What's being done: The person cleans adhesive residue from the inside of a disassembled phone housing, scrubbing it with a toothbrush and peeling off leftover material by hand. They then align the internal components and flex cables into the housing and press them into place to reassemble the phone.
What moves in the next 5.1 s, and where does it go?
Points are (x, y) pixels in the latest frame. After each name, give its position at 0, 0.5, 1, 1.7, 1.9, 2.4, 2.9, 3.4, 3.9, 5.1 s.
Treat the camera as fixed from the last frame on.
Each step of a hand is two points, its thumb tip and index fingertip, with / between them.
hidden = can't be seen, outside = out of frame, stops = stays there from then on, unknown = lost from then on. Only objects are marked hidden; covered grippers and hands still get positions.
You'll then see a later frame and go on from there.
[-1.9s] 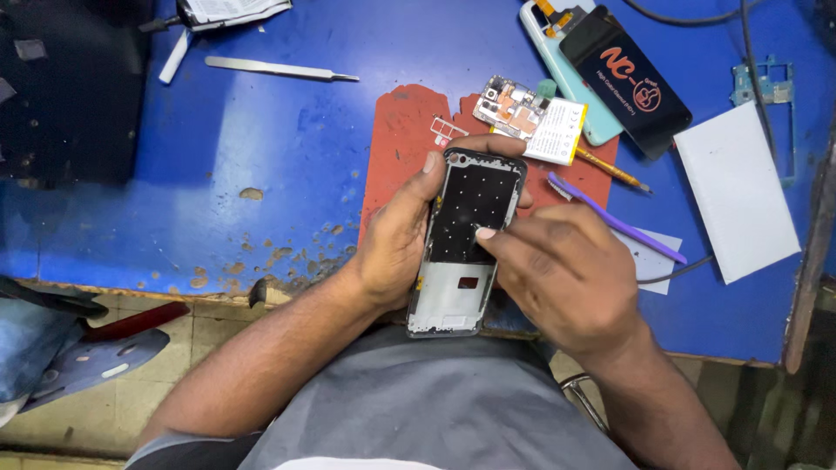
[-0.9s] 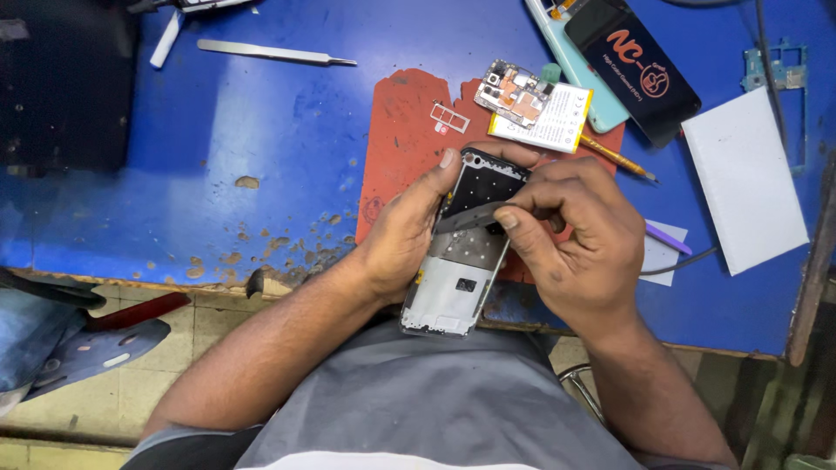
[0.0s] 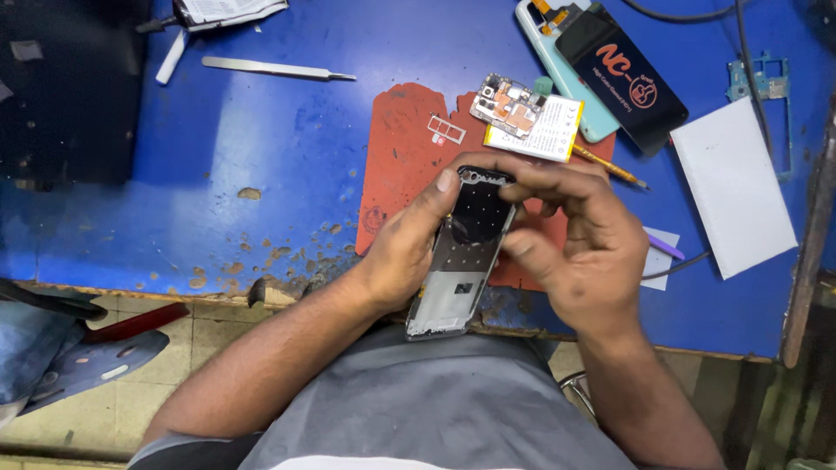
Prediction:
phone housing frame: (461, 253) (469, 262) (477, 264) (476, 269) (472, 259) (448, 237) (423, 226) (451, 246) (448, 260) (461, 271)
large black adhesive film piece: (479, 214) (489, 212) (509, 209) (532, 217) (537, 207) (564, 207) (672, 209) (683, 229) stops
small black adhesive film piece: hidden hidden (496, 241) (498, 236) (487, 217) (462, 188) (448, 179) (481, 207) (487, 217) (509, 223)
left hand: (447, 170)/(518, 177) (444, 174)/(525, 185) (447, 168)/(537, 183) (440, 173)/(534, 179) (422, 176)/(511, 163) (379, 162)/(475, 128) (344, 139)/(450, 114) (414, 150)/(494, 156) (424, 162)/(499, 176) (449, 177)/(518, 194)
right hand: (503, 235)/(528, 175) (487, 232)/(517, 221) (530, 220)/(549, 219) (577, 224)/(593, 237) (578, 226)/(591, 219) (600, 223)/(612, 220) (690, 206)/(729, 182) (524, 243)/(540, 229) (486, 243)/(489, 224) (546, 225)/(554, 224)

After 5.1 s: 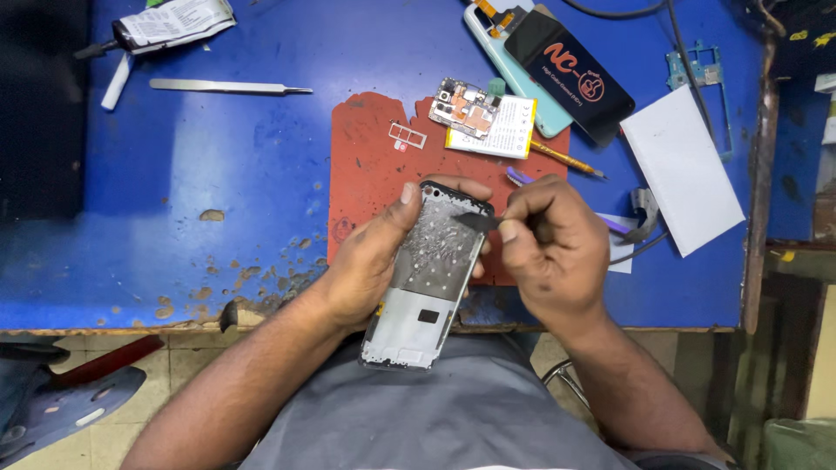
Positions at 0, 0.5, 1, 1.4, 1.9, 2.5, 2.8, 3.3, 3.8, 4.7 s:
phone housing frame: (428, 274) (411, 266) (403, 253) (295, 206) (194, 204) (154, 224) (141, 216) (139, 214) (163, 214) (372, 215)
small black adhesive film piece: (477, 222) (653, 166) (624, 156) stops
small metal scraper blade: (441, 256) (441, 256) (441, 256) (428, 239) (449, 238) (345, 167) (326, 163) (269, 144) (301, 166) (484, 228)
left hand: (406, 183)/(477, 194) (364, 170)/(458, 177) (344, 164)/(439, 160) (187, 186)/(285, 114) (43, 215)/(166, 128) (11, 231)/(132, 159) (1, 219)/(122, 155) outside/(118, 150) (20, 217)/(147, 144) (347, 269)/(316, 161)
right hand: (507, 222)/(515, 220) (679, 177)/(689, 182) (695, 190)/(701, 175) (439, 254)/(443, 239) (470, 237)/(485, 236) (395, 170)/(385, 161) (391, 172)/(379, 161) (341, 153)/(330, 144) (369, 176)/(355, 164) (504, 240)/(506, 232)

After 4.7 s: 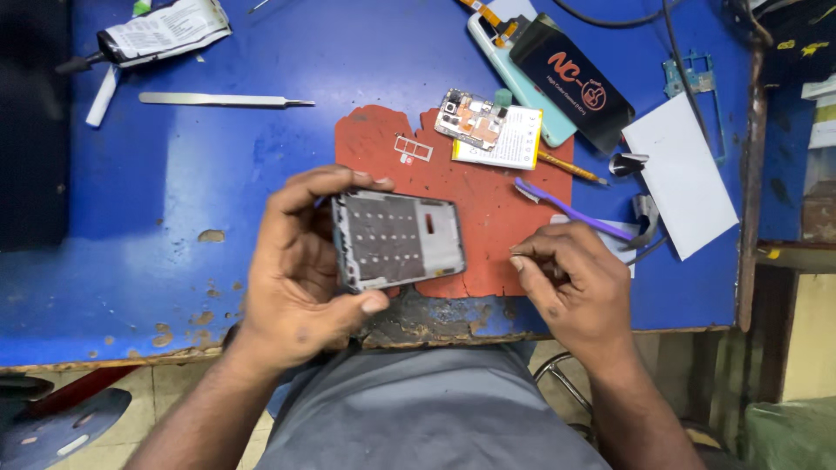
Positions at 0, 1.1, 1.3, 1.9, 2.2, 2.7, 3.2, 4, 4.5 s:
phone housing frame: (396, 240) (394, 238) (394, 238) (381, 231) stops
small metal scraper blade: (513, 252) (507, 233) (497, 226) (298, 218) (272, 203) (273, 186) (283, 190) (279, 189) (288, 192)
left hand: (380, 302)/(341, 188) (350, 290)/(331, 192) (335, 290)/(302, 188) (318, 297)/(330, 253) (310, 290)/(329, 253) (317, 290)/(328, 270) (314, 291)/(321, 277) (315, 290)/(318, 278) (315, 287)/(322, 273)
right hand: (523, 257)/(525, 249) (524, 231)/(535, 222) (518, 229)/(528, 223) (355, 229)/(348, 215) (334, 219)/(320, 206) (319, 209)/(325, 204) (329, 210)/(336, 209) (328, 208)/(332, 207) (336, 212)/(339, 208)

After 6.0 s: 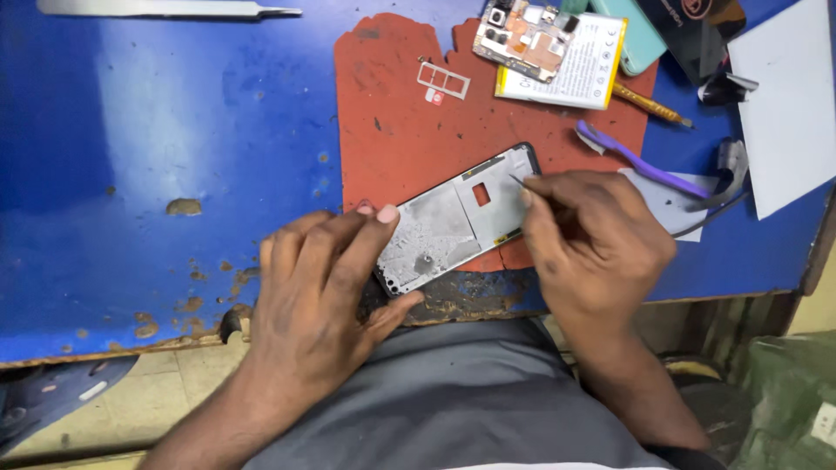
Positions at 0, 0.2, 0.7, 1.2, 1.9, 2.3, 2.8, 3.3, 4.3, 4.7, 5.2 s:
phone housing frame: (453, 219) (456, 214) (448, 207) (445, 208) (446, 211) (449, 215) (450, 217) (449, 216) (453, 223) (453, 227) (462, 236)
small metal scraper blade: (519, 181) (490, 184) (469, 184) (467, 178) (470, 182) (476, 184) (480, 182) (475, 181) (495, 169) (590, 178) (483, 173)
right hand: (535, 194)/(544, 178) (498, 190)/(506, 177) (476, 198)/(488, 198) (479, 191)/(491, 193) (473, 195)/(491, 196) (485, 189)/(504, 197) (488, 196)/(503, 203) (486, 195)/(500, 201) (507, 189)/(517, 188) (596, 190)/(610, 175) (484, 186)/(510, 172)

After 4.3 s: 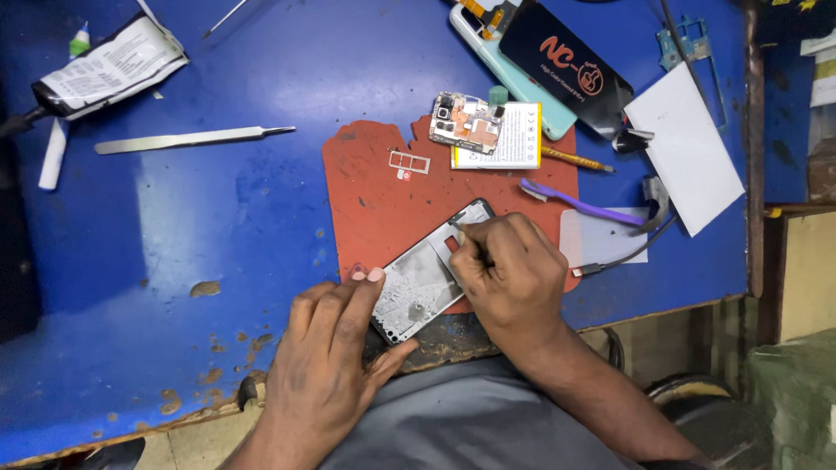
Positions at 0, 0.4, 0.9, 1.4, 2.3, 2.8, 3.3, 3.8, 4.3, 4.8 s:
phone housing frame: (428, 272) (428, 275) (435, 280) (433, 280) (418, 290) (384, 352) (434, 260) (407, 247) stops
small metal scraper blade: (455, 226) (526, 225) (443, 234) (471, 219) (539, 241) (542, 269) (446, 316) (371, 292) (374, 286) (376, 286)
left hand: (409, 345)/(371, 271) (402, 349)/(362, 275) (405, 351)/(365, 274) (405, 353)/(361, 275) (399, 345)/(331, 298) (310, 335)/(353, 211) (385, 161)/(465, 151) (359, 161)/(424, 150) stops
right hand: (467, 240)/(473, 238) (535, 232)/(543, 219) (448, 240)/(465, 227) (481, 210)/(497, 204) (549, 250)/(554, 237) (548, 269)/(556, 262) (461, 312)/(451, 307) (406, 294)/(388, 283) stops

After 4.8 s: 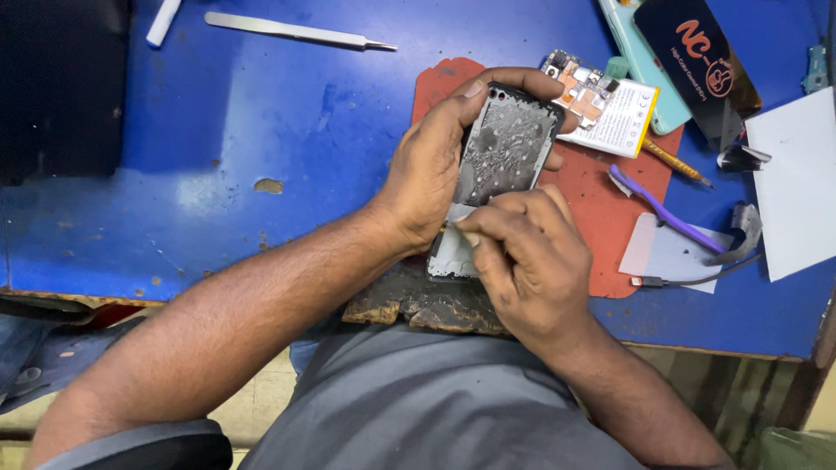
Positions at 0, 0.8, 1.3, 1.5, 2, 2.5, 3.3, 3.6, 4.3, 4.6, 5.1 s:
phone housing frame: (494, 184) (495, 184) (496, 187) (497, 185) (495, 187) (498, 179) (509, 178) (505, 188) (489, 177) (484, 174) (503, 169)
small metal scraper blade: (458, 213) (458, 213) (459, 217) (461, 212) (459, 218) (557, 218) (562, 236) stops
left hand: (470, 89)/(543, 87) (473, 86)/(545, 88) (473, 89)/(543, 89) (474, 88)/(545, 87) (472, 91)/(543, 91) (474, 74)/(545, 82) (488, 80)/(561, 80) (482, 84)/(557, 86) (445, 59)/(531, 52) (443, 59)/(526, 58) (468, 68)/(542, 52)
right hand: (476, 233)/(469, 218) (477, 232)/(471, 218) (474, 237)/(467, 218) (479, 231)/(471, 214) (476, 245)/(466, 220) (570, 229)/(579, 216) (463, 242)/(480, 228) (460, 282)/(475, 264) (741, 279)/(766, 281) (746, 267)/(761, 254) (571, 258)/(581, 252)

